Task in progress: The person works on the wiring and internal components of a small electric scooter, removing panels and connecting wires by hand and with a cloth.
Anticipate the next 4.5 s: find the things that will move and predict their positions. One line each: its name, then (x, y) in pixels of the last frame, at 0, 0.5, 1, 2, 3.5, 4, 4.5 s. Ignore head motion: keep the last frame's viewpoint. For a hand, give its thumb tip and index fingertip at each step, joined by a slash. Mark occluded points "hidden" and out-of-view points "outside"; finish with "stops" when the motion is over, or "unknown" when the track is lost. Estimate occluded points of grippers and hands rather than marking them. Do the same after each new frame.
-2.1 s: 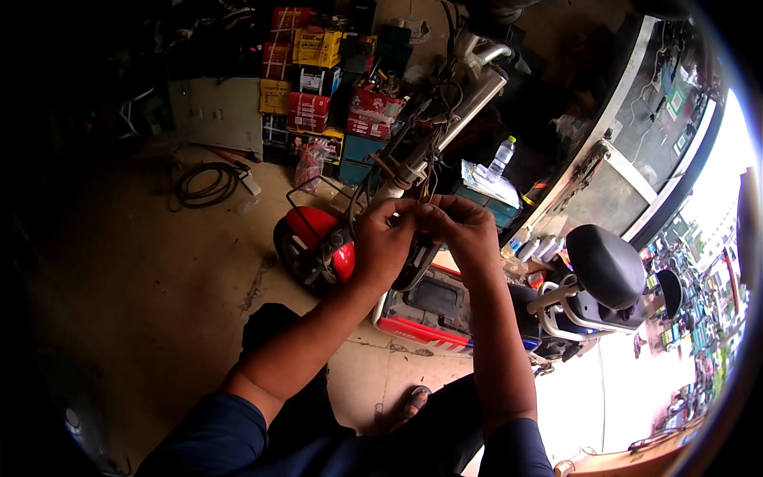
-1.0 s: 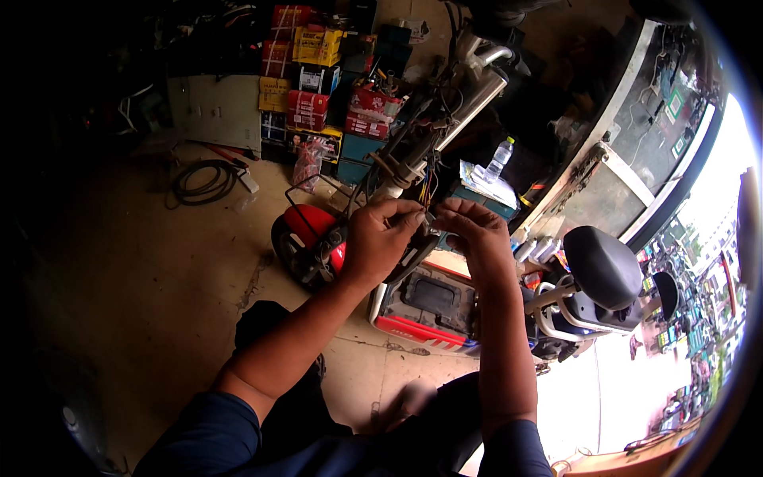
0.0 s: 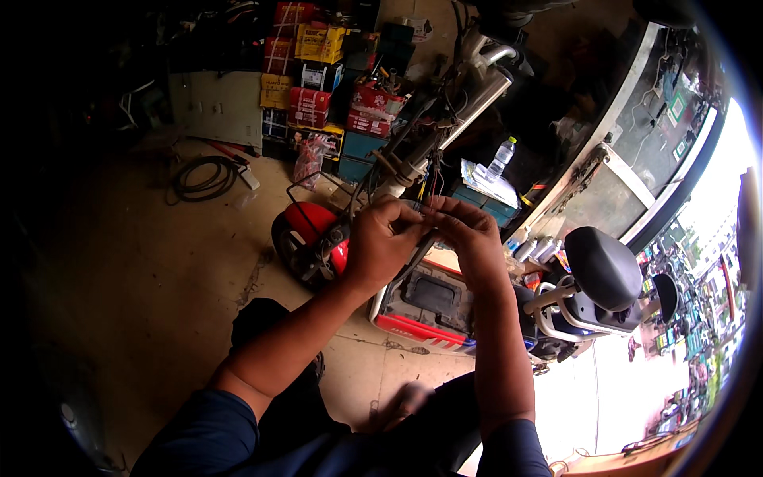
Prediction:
bundle of thin colored wires: (427, 193) (436, 192) (431, 190) (448, 192) (445, 180) (440, 181) (437, 179)
black plastic headlight housing: (411, 253) (414, 250) (417, 252) (433, 256) (427, 251) stops
left hand: (426, 223)/(418, 225) (426, 230)/(422, 226) (435, 238)/(438, 229) (448, 225)/(453, 217) (445, 209)/(456, 186) (440, 205)/(443, 196) (439, 205)/(441, 198)
right hand: (439, 205)/(429, 208) (460, 194)/(448, 195) (443, 181)/(440, 190) (462, 209)/(453, 210) (457, 213)/(456, 210) (456, 209)/(455, 212) (463, 217)/(461, 196)

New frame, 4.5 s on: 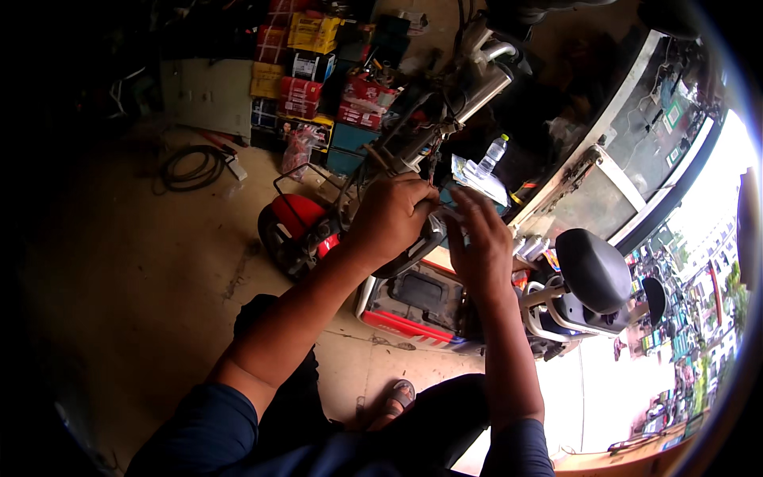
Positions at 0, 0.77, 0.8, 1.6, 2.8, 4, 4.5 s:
right hand: (456, 216)/(454, 194) (451, 219)/(454, 203) (450, 219)/(451, 204) (446, 222)/(448, 206) (446, 217)/(449, 203) (449, 218)/(450, 201) (448, 217)/(439, 221)

